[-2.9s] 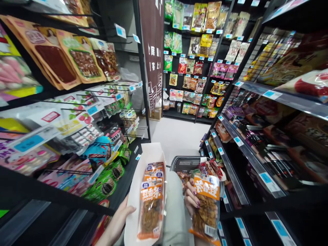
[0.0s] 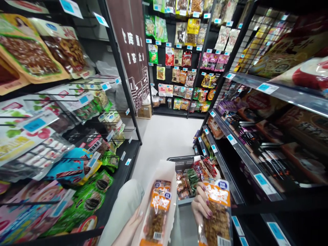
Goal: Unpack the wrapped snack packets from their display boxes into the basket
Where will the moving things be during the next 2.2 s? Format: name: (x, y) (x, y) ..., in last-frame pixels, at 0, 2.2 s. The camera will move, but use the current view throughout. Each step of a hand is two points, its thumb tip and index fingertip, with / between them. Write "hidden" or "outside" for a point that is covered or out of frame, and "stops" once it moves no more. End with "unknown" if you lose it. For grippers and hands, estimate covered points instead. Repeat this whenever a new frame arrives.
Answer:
orange wrapped snack packet: (216, 213) (154, 211)
left hand: (145, 211)/(150, 204) (145, 209)/(146, 197)
right hand: (213, 192)/(211, 193) (160, 210)/(159, 191)

